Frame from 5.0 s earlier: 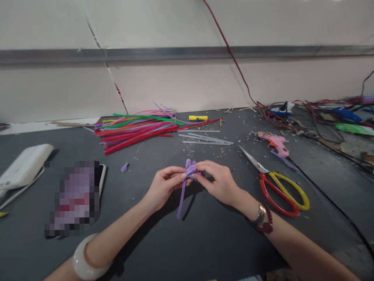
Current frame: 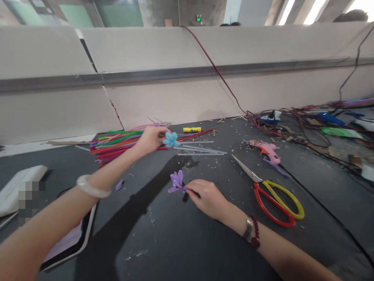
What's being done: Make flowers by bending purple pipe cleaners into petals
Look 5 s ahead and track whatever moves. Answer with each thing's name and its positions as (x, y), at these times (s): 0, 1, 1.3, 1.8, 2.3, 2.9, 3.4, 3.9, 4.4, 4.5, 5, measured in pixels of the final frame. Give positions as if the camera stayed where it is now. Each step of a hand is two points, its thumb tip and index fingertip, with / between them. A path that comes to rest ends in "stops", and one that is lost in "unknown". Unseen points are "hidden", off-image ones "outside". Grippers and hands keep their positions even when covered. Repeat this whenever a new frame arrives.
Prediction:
purple pipe cleaner flower: (177, 183) (182, 174) (189, 168) (178, 184) (182, 199) (189, 208) (190, 209) (187, 207) (185, 203) stops
right hand: (189, 191)/(183, 191) (193, 183)/(187, 184) (197, 178)/(191, 178) (187, 196)/(182, 197) (187, 200)/(180, 203) (186, 200)/(184, 195) (185, 202)/(183, 202) (183, 206)/(180, 204) (186, 199)/(185, 192) (185, 201)/(185, 194) (175, 184)/(176, 179)

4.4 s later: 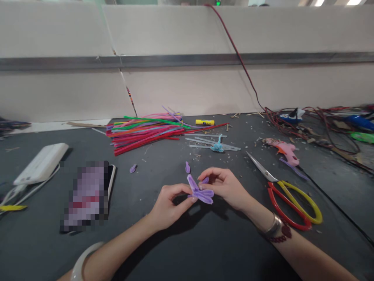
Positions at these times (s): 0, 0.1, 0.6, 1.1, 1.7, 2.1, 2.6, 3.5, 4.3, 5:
purple pipe cleaner petal: (188, 167) (188, 167) (187, 168) (217, 161) (204, 183) (202, 186) (202, 186) (203, 185) hidden hidden
left hand: (195, 199)/(197, 198) (196, 199)/(198, 199) (188, 194)/(193, 190) (187, 192)/(191, 188) (189, 196)/(195, 190) (190, 197)/(196, 192) (190, 199)/(197, 193) (189, 195)/(193, 190) (190, 194)/(193, 189) (188, 195)/(193, 193)
right hand: (201, 188)/(200, 181) (200, 189)/(199, 183) (186, 174)/(187, 169) (215, 163)/(210, 162) (207, 185)/(201, 189) (202, 185)/(198, 190) (199, 189)/(195, 195) (206, 185)/(199, 187) (206, 188)/(203, 196) (208, 190)/(202, 192)

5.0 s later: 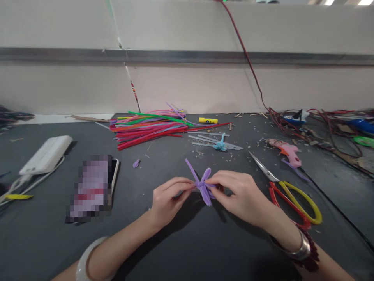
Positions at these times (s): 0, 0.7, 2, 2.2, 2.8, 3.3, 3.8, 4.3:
purple pipe cleaner flower: (203, 187) (206, 185) (205, 185) (214, 175) (219, 170) (211, 188) (213, 182) (211, 179)
short purple pipe cleaner strip: (192, 170) (184, 170) (192, 179) (203, 186) (180, 160) (167, 154) stops
left hand: (191, 191)/(196, 189) (192, 191)/(197, 192) (191, 177)/(193, 186) (200, 191)/(199, 202) (182, 170)/(182, 179) (203, 192)/(205, 186) (198, 191)/(204, 180) (196, 176)/(198, 179)
right hand: (212, 187)/(205, 188) (217, 178)/(207, 171) (207, 187)/(197, 187) (212, 179)/(203, 177) (215, 175)/(206, 177) (207, 185)/(201, 182) (219, 177)/(213, 177) (215, 176)/(211, 173)

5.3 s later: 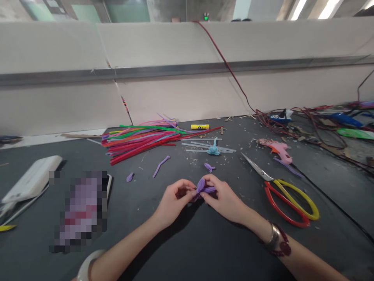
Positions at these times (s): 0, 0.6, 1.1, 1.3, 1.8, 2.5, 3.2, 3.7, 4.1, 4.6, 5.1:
purple pipe cleaner flower: (202, 188) (193, 186) (198, 189) (199, 189) (200, 188) (200, 189) (203, 190) (198, 191) (196, 195) (201, 197) (204, 198)
left hand: (198, 193)/(196, 190) (190, 184)/(188, 183) (196, 192)/(192, 189) (196, 193)/(192, 189) (195, 196)/(193, 196) (197, 198)/(200, 192) (202, 198)/(203, 195) (203, 203)/(203, 201) (201, 202)/(203, 202) (205, 207)/(207, 210) (206, 209)/(208, 212)
right hand: (202, 194)/(199, 188) (202, 191)/(198, 191) (204, 191)/(199, 189) (206, 190)/(202, 189) (204, 190)/(205, 185) (203, 188)/(201, 187) (204, 188)/(201, 184) (200, 190)/(198, 187) (199, 190)/(196, 187) (200, 195)/(191, 186) (199, 194)/(198, 190)

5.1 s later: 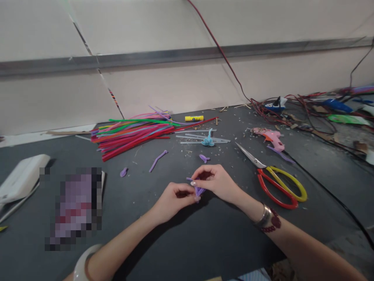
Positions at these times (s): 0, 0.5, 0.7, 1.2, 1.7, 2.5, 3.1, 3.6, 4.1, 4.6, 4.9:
purple pipe cleaner flower: (198, 189) (184, 170) (183, 169) (184, 170) (188, 173) (189, 178) (186, 174) (180, 170) (185, 171) (188, 175) (189, 175)
purple pipe cleaner petal: hidden hidden hidden (197, 162) (197, 162) (197, 162) (197, 162) (196, 162) (192, 179) (190, 179) hidden
left hand: (200, 199)/(202, 201) (188, 180)/(189, 181) (185, 178)/(186, 177) (186, 179)/(188, 178) (189, 183)/(192, 181) (192, 187)/(195, 190) (189, 184)/(190, 184) (185, 178)/(184, 181) (186, 180)/(186, 182) (190, 186)/(192, 185) (191, 186)/(191, 184)
right hand: (192, 185)/(192, 181) (199, 183)/(197, 177) (200, 182)/(197, 181) (199, 181)/(196, 178) (196, 184)/(192, 182) (192, 188)/(195, 184) (204, 163)/(203, 169) (203, 165)/(200, 163) (199, 182)/(195, 178) (195, 184)/(192, 185) (195, 186)/(194, 188)

